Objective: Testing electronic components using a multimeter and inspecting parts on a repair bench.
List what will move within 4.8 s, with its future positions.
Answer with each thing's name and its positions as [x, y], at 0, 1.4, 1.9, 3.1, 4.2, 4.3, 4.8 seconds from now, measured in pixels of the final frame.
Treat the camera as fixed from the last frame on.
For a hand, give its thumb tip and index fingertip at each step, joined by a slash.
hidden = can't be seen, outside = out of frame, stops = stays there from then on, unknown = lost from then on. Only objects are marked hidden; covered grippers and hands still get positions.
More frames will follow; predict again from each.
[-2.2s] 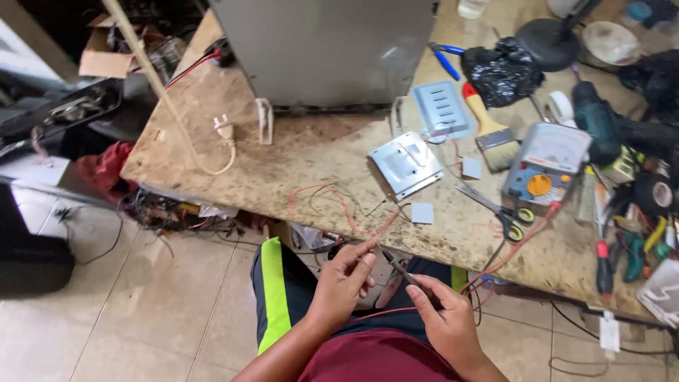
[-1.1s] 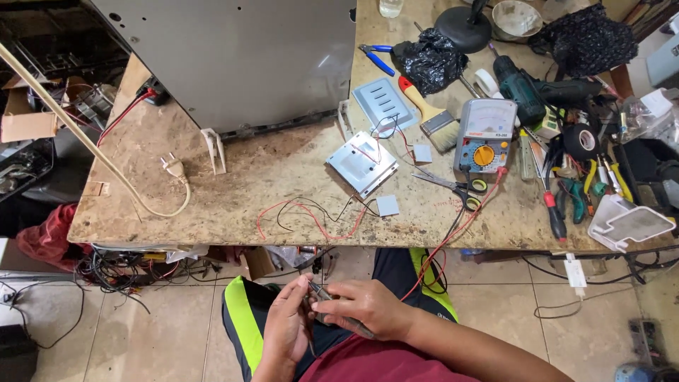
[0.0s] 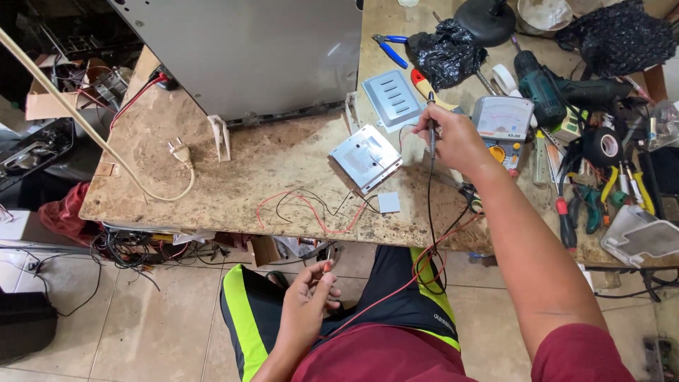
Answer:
multimeter probe with black lead: [432, 125] [454, 251] [455, 252] stops
multimeter probe with red lead: [321, 284] [396, 249] [400, 249] [405, 250] stops
left hand: [329, 276]/[332, 266] [403, 239]/[403, 224] stops
right hand: [423, 135]/[422, 134] [442, 243]/[442, 230] stops

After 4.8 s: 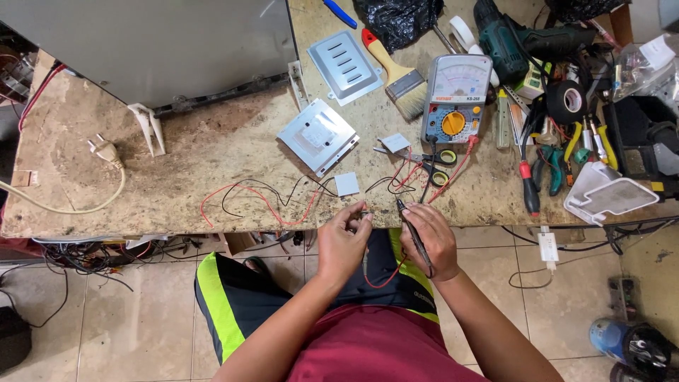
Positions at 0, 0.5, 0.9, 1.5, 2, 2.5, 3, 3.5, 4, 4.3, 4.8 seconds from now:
multimeter probe with black lead: [415, 236] [415, 236] [411, 240] [269, 262] [265, 257] [265, 255] stops
multimeter probe with red lead: [365, 236] [365, 235] [348, 255] [210, 265] [194, 241] [191, 242] [195, 239] [195, 245] [193, 245] [197, 241] [197, 239]
left hand: [366, 218]/[362, 203] [367, 218]/[364, 204] [354, 235]/[352, 219] [214, 256]/[210, 237] [205, 251]/[214, 229] stops
right hand: [401, 225]/[400, 212] [401, 224]/[401, 213] [397, 230]/[399, 217] [252, 257]/[249, 244] [249, 251]/[246, 240] [249, 250]/[247, 237] stops

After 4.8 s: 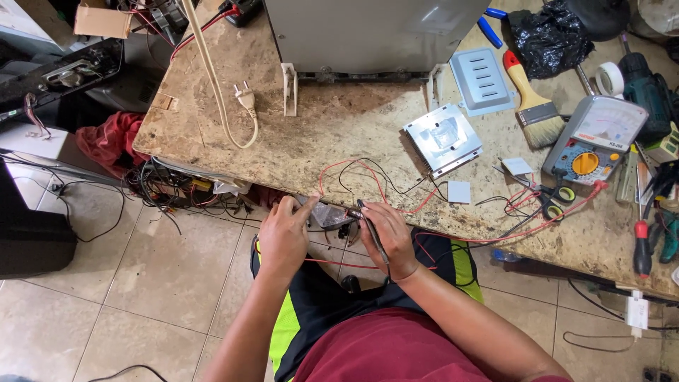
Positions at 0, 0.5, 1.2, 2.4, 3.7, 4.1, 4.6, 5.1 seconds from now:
multimeter probe with black lead: [372, 232] [371, 234] [372, 235] [408, 274] [536, 261] stops
multimeter probe with red lead: [298, 204] [299, 204] [298, 207] [320, 234] [463, 259] stops
left hand: [302, 218]/[315, 201] [301, 218]/[316, 200] [299, 217]/[317, 201] [329, 231]/[326, 219] [467, 226]/[463, 225] stops
right hand: [360, 223]/[361, 211] [358, 224]/[360, 213] [361, 225]/[360, 213] [395, 270]/[394, 256] [522, 245]/[524, 236] stops

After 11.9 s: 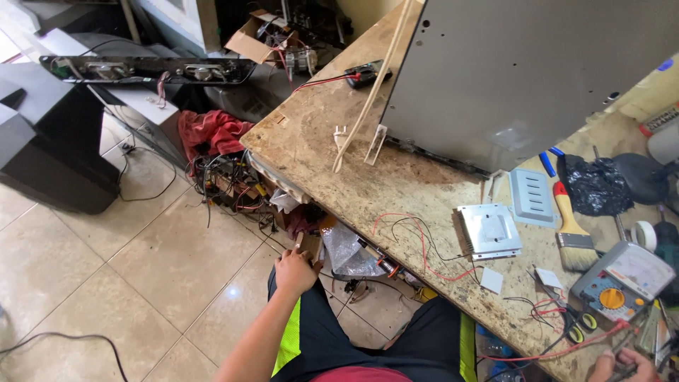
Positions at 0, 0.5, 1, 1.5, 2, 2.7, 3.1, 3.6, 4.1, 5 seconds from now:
left hand: [322, 260]/[312, 258] [330, 261]/[320, 258] [344, 254]/[330, 252] [350, 255]/[337, 252] [348, 254]/[335, 252] [347, 255]/[334, 253] [347, 255]/[335, 252] [347, 256]/[335, 256] [348, 255]/[338, 256] [333, 256]/[328, 254]

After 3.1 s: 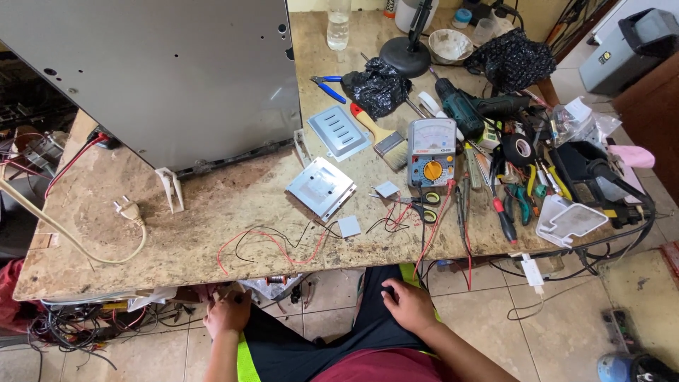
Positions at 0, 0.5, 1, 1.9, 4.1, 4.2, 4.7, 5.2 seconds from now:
crumpled black plastic bag: [377, 88] [377, 88] [377, 88] [377, 88] [407, 8] [403, 54] [264, 270] [214, 325]
left hand: [250, 290]/[241, 295] [250, 291]/[244, 297] [248, 291]/[244, 296] [238, 302]/[235, 302] unknown
right hand: [384, 294]/[385, 288] [377, 292]/[380, 281] [370, 288]/[379, 263] [370, 331]/[360, 308] [428, 21]/outside [421, 49]/[414, 29] [267, 246]/[247, 249] [234, 332]/[213, 321]

